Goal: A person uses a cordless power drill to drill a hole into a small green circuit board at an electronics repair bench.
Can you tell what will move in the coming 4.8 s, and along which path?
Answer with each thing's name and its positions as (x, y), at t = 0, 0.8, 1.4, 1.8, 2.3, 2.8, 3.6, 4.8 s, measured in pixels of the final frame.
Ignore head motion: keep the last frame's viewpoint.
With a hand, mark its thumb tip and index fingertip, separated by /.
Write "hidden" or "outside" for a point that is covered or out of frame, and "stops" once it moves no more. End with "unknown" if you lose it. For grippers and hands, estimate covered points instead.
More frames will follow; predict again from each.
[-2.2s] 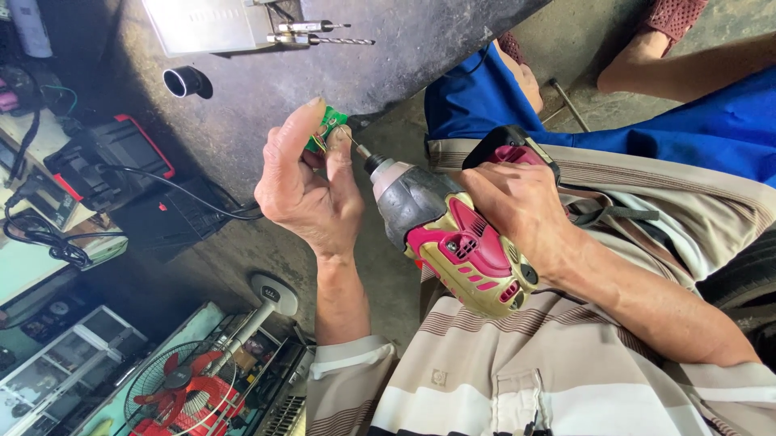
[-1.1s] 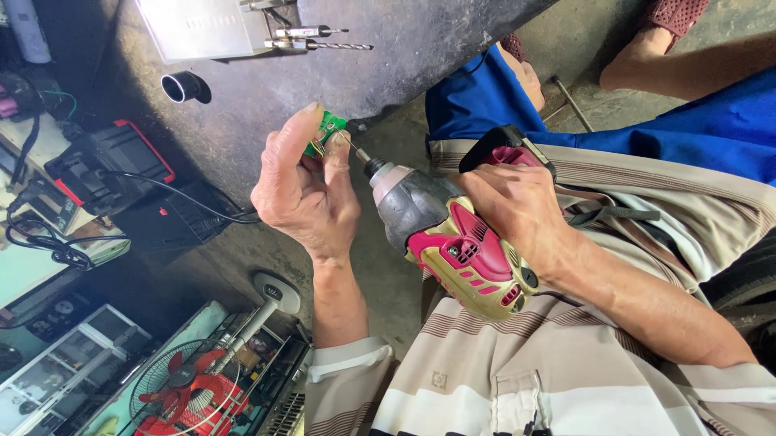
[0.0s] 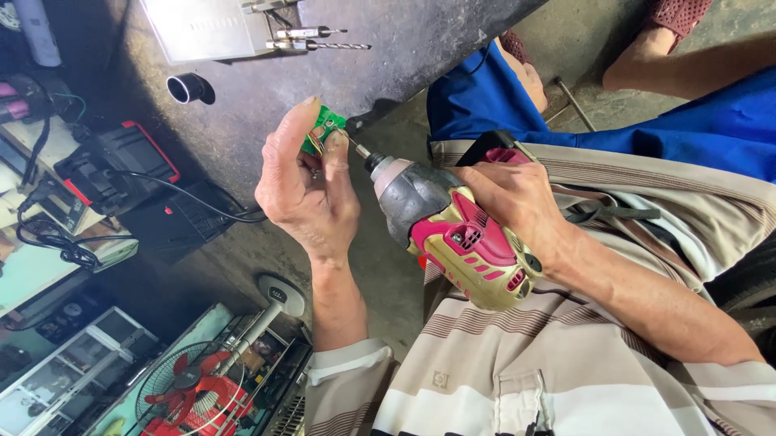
small green circuit board with wires: (325, 125) (326, 128) (326, 127) (327, 128) (328, 128) (330, 129) (331, 129) (344, 130)
left hand: (333, 127)/(313, 103) (325, 137)/(318, 114) (324, 138)/(319, 116) (325, 136)/(320, 115) (324, 138)/(321, 118) (327, 138)/(324, 117) (328, 139)/(325, 119) (335, 141)/(329, 124)
right hand: (449, 209)/(451, 192) (456, 190)/(471, 202) (452, 198)/(466, 199) (450, 200)/(470, 202) (451, 200)/(470, 204) (450, 203)/(471, 205) (454, 201)/(462, 195) (450, 191)/(466, 200)

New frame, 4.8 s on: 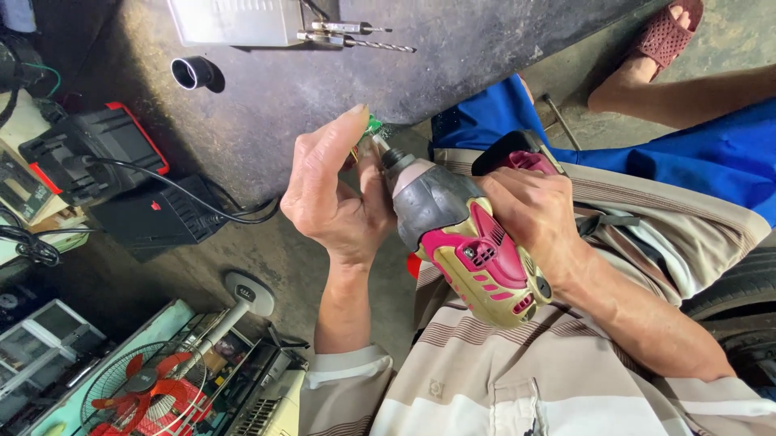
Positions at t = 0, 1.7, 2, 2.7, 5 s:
pink and gold cordless drill: (473, 237) outside outside hidden hidden
small green circuit board with wires: (371, 127) outside (523, 408) (509, 210) hidden
left hand: (357, 139)/(358, 120) outside (495, 405)/(537, 413) (530, 218)/(526, 166) unknown
right hand: (471, 200)/(484, 210) outside outside unknown

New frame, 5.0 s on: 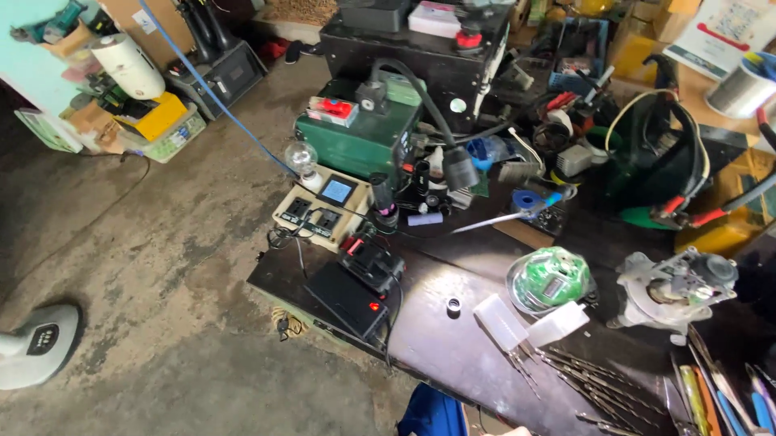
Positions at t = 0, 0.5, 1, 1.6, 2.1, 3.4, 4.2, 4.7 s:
small green circuit board with wires: hidden hidden (467, 410) (421, 399) outside outside outside outside

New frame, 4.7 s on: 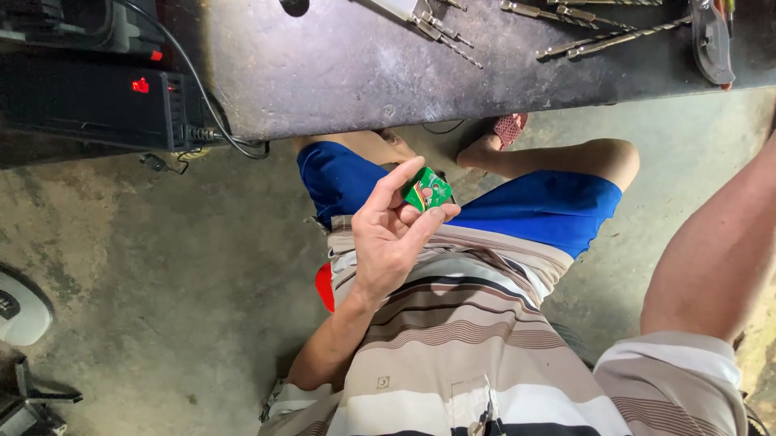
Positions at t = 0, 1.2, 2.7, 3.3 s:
small green circuit board with wires: (428, 191) (433, 213) (389, 65) (389, 65)
translucent plastic drill bit case: (394, 6) (394, 6) (394, 6) outside
left hand: (440, 213)/(419, 164) (430, 220)/(428, 199) (360, 14)/outside outside
right hand: (736, 96)/(718, 101) (449, 209)/(450, 210) (700, 12)/(691, 16) outside/(703, 9)

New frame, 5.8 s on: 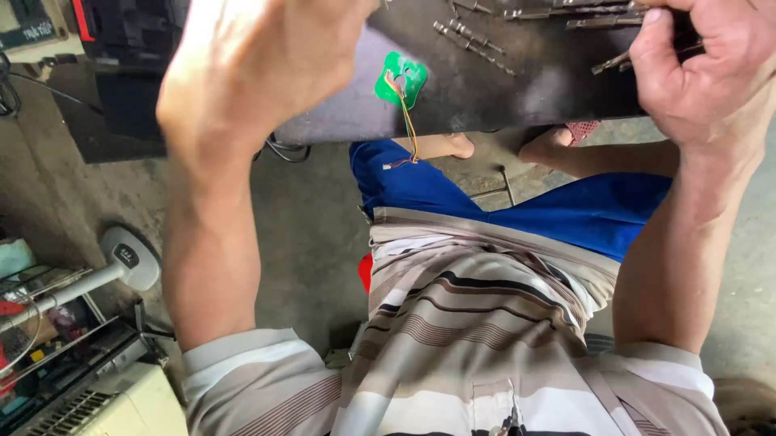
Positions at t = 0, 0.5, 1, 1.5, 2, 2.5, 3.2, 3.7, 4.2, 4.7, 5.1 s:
small green circuit board with wires: (401, 80) (401, 80) (401, 80) (401, 80) (401, 80) (401, 80) (401, 80) (410, 136) (460, 209) (460, 214) (459, 224)
tiny metal screw: hidden outside hidden hidden hidden (447, 206) (488, 199) (451, 182) (479, 199) (478, 207) (480, 201)
right hand: (664, 13)/(647, 14) (667, 9)/(643, 10) (665, 12)/(641, 7) (666, 9)/outside (578, 171)/(582, 155) (458, 215)/(457, 208) (489, 200)/(492, 202) (449, 181)/(449, 184) (474, 207)/(479, 203) (479, 210)/(480, 202) (485, 210)/(489, 203)

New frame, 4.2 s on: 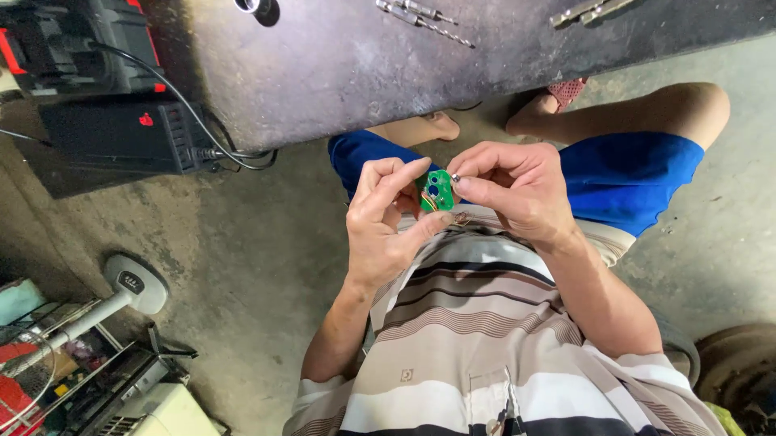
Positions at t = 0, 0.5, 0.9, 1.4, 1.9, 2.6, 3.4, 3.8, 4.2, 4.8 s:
small green circuit board with wires: (438, 191) (441, 196) (442, 206) (433, 197) (437, 199) (440, 202) (446, 202) (444, 203) (442, 209) (447, 217)
tiny metal screw: (456, 178) (457, 186) (459, 180) (460, 191) (456, 194) (452, 204) hidden hidden hidden hidden
left hand: (451, 214)/(422, 157) (448, 211)/(426, 168) (437, 215)/(433, 174) (426, 203)/(420, 173) (431, 202)/(425, 175) (442, 206)/(439, 184) (441, 206)/(447, 192) (437, 204)/(440, 194) (435, 205)/(434, 191) (443, 212)/(444, 195)
right hand: (454, 186)/(459, 182) (461, 188)/(461, 180) (469, 188)/(471, 180) (463, 196)/(466, 192) (458, 196)/(465, 199) (456, 205)/(463, 208) (454, 206)/(462, 211) (453, 214)/(457, 212) (460, 204)/(458, 196) (452, 215)/(457, 212)

